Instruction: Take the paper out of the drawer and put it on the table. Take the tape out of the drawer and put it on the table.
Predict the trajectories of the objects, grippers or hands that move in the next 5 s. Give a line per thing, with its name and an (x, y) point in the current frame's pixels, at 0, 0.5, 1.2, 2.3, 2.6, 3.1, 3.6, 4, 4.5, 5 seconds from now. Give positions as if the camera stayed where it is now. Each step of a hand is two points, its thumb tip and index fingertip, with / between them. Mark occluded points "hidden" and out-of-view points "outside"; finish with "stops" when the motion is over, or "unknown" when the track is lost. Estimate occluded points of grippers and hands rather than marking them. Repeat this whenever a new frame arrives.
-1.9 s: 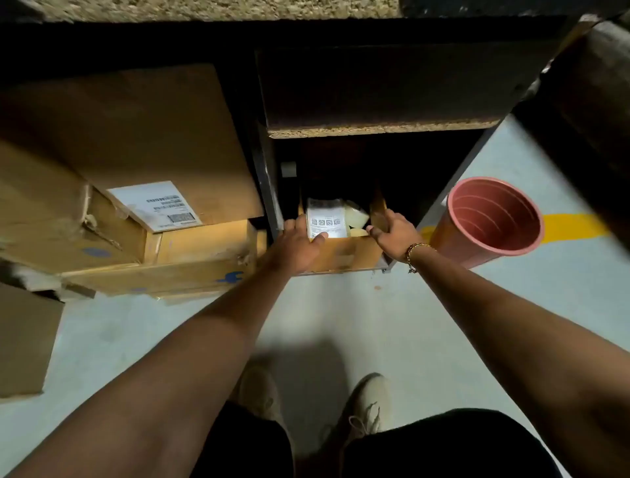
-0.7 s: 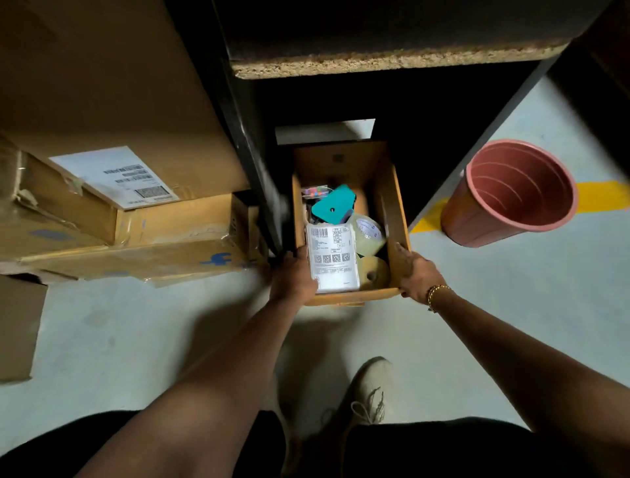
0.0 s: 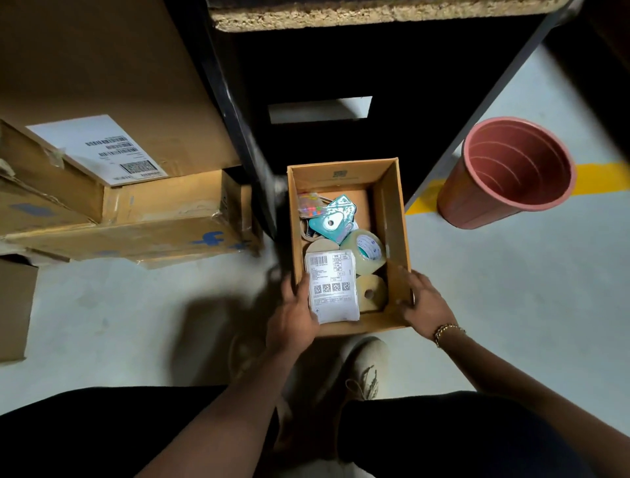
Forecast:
stack of printed paper labels: (333, 286) (333, 286) (347, 261) hidden hidden hidden outside stops
clear tape roll with brown core: hidden hidden (329, 303) (329, 303) (329, 303) (329, 303) (329, 303) (329, 303) (340, 288) (341, 248)
left hand: (312, 314)/(307, 272) (319, 287)/(310, 242) (333, 267)/(311, 225) unknown
right hand: (399, 303)/(402, 269) (357, 295)/(348, 278) (369, 278)/(348, 268) unknown

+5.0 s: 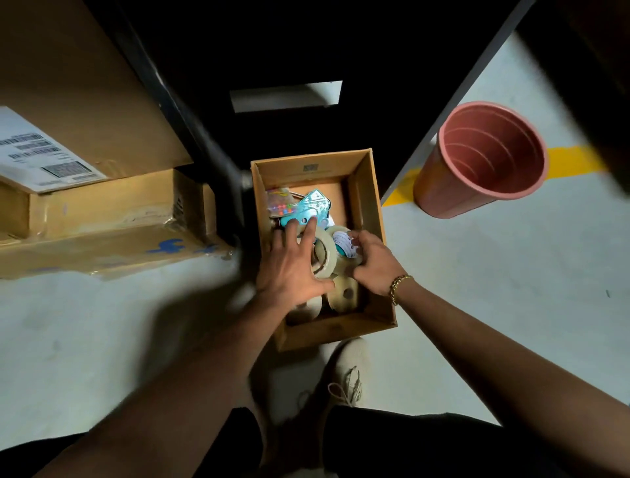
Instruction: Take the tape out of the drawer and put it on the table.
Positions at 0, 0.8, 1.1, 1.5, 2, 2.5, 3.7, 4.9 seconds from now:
clear tape roll with brown core: (313, 253) (299, 223) (288, 214) (271, 149) hidden hidden hidden hidden
clear tape roll with printed core: (343, 248) (330, 250) (332, 244) (369, 202) hidden hidden hidden hidden
left hand: (334, 284)/(311, 219) (313, 258)/(299, 181) (308, 255)/(289, 166) (336, 245)/(268, 18) unknown
right hand: (344, 272)/(348, 237) (331, 276)/(328, 223) (318, 274)/(328, 209) (353, 273)/(392, 129) unknown

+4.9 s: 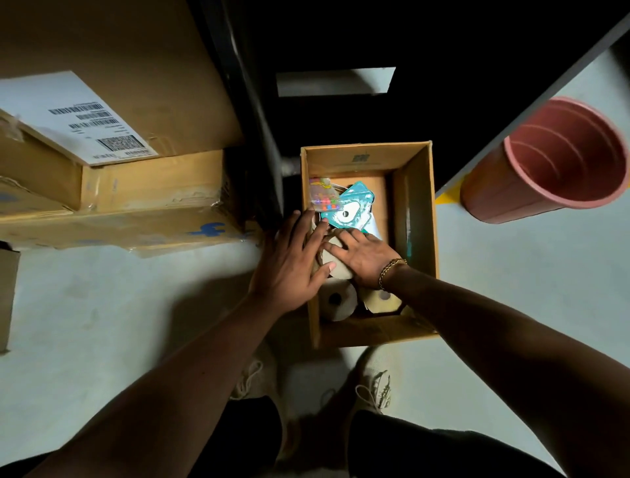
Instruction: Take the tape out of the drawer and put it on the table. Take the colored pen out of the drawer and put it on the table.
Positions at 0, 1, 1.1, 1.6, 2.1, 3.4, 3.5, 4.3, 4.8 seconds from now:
white label roll: (338, 256) (395, 275) (395, 274) (407, 257) (451, 247) hidden hidden hidden hidden
white label roll: (336, 299) (345, 290) (345, 290) (357, 259) (360, 238) hidden hidden hidden hidden
left hand: (331, 263)/(320, 220) (362, 309)/(344, 263) (359, 310)/(344, 267) (376, 288)/(363, 232) (384, 279)/(364, 192) unknown
right hand: (353, 274)/(325, 242) (397, 311)/(404, 245) (397, 310)/(405, 244) (400, 293)/(420, 223) (428, 294)/(468, 197) unknown

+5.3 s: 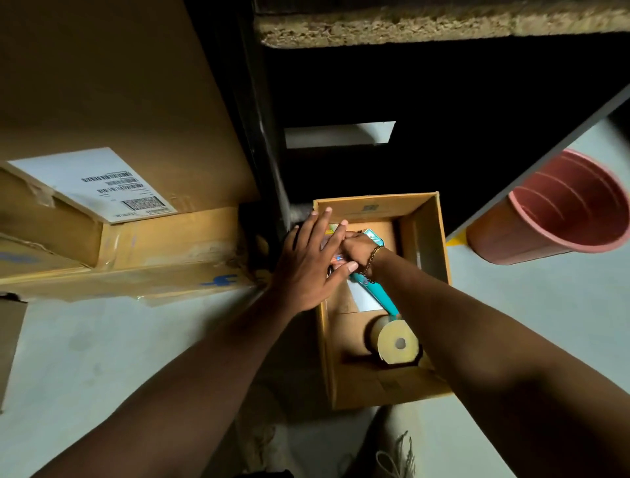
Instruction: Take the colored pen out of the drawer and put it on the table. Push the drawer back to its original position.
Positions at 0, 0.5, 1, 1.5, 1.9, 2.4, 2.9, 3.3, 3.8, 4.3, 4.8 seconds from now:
cardboard box drawer: (384, 299) (384, 299) (384, 299) (384, 299) (384, 299) (384, 299) (384, 299) (384, 299) (380, 291) (375, 263) (368, 214)
pack of colored pens: (338, 246) (365, 261) (390, 302) hidden hidden hidden hidden hidden hidden hidden hidden
left hand: (351, 263)/(340, 221) (355, 256)/(348, 233) (409, 367)/(493, 268) unknown
right hand: (341, 249)/(331, 245) (386, 290)/(368, 265) outside/(412, 380) unknown

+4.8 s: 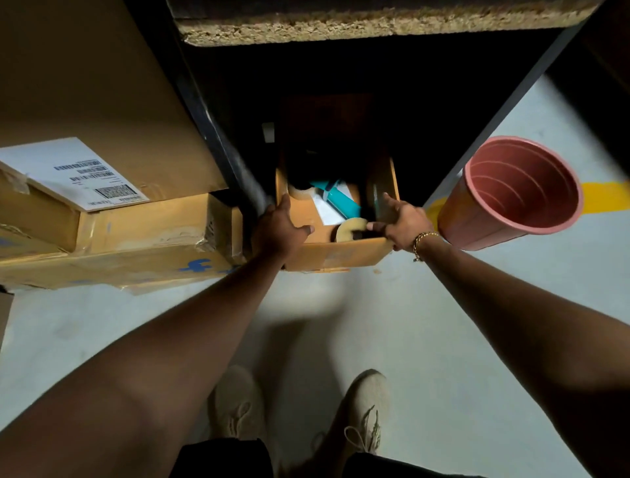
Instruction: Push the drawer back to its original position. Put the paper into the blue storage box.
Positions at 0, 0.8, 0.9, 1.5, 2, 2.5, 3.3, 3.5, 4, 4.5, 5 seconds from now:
cardboard box drawer: (335, 202) (332, 206) (333, 206) (333, 217) (333, 217) (333, 217) (333, 217) hidden hidden hidden hidden
left hand: (312, 224)/(283, 191) (315, 198)/(286, 172) (318, 196)/(288, 169) (327, 231)/(293, 143) unknown
right hand: (366, 225)/(386, 194) (360, 192)/(378, 173) (362, 192)/(382, 173) (384, 201)/(409, 146) unknown

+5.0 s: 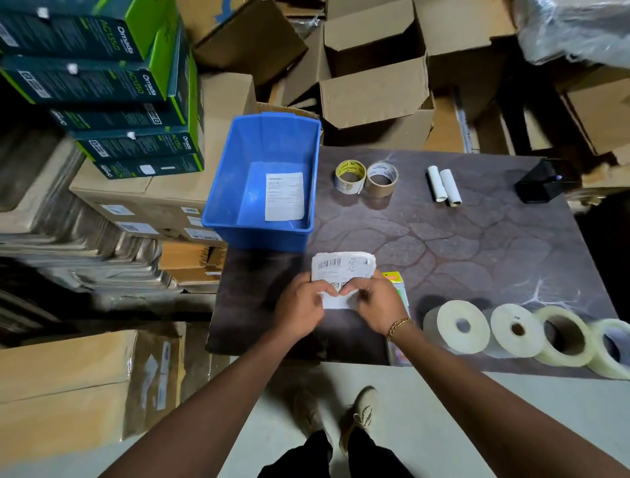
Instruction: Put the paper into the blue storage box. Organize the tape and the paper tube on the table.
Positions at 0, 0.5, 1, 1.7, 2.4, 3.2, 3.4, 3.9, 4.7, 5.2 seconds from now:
stack of printed paper labels: (343, 279) (347, 277) (341, 233) (284, 189) stops
small tape roll with yellow core: (349, 176) (349, 176) (349, 176) (349, 176) (349, 176) (352, 174) (349, 181) (355, 185) (478, 234) (516, 273)
small brown tape roll: (381, 179) (381, 179) (381, 179) (381, 179) (381, 179) (381, 179) (381, 178) (384, 183) (541, 243) (582, 283)
left hand: (315, 299)/(335, 295) (332, 301)/(349, 288) (334, 253)/(342, 228) (271, 196)/(282, 183) (276, 201)/(282, 197) (367, 164)/(361, 147) (365, 184)/(353, 156) (367, 185)/(356, 154) (526, 248)/(503, 210) (573, 287)/(545, 248)
right hand: (363, 301)/(341, 295) (368, 298)/(352, 291) (371, 251)/(358, 238) (372, 232)/(364, 221) (378, 242)/(370, 231) (386, 190)/(396, 169) (379, 190)/(390, 159) (383, 192)/(393, 158) (545, 260)/(557, 221) (592, 299)/(604, 263)

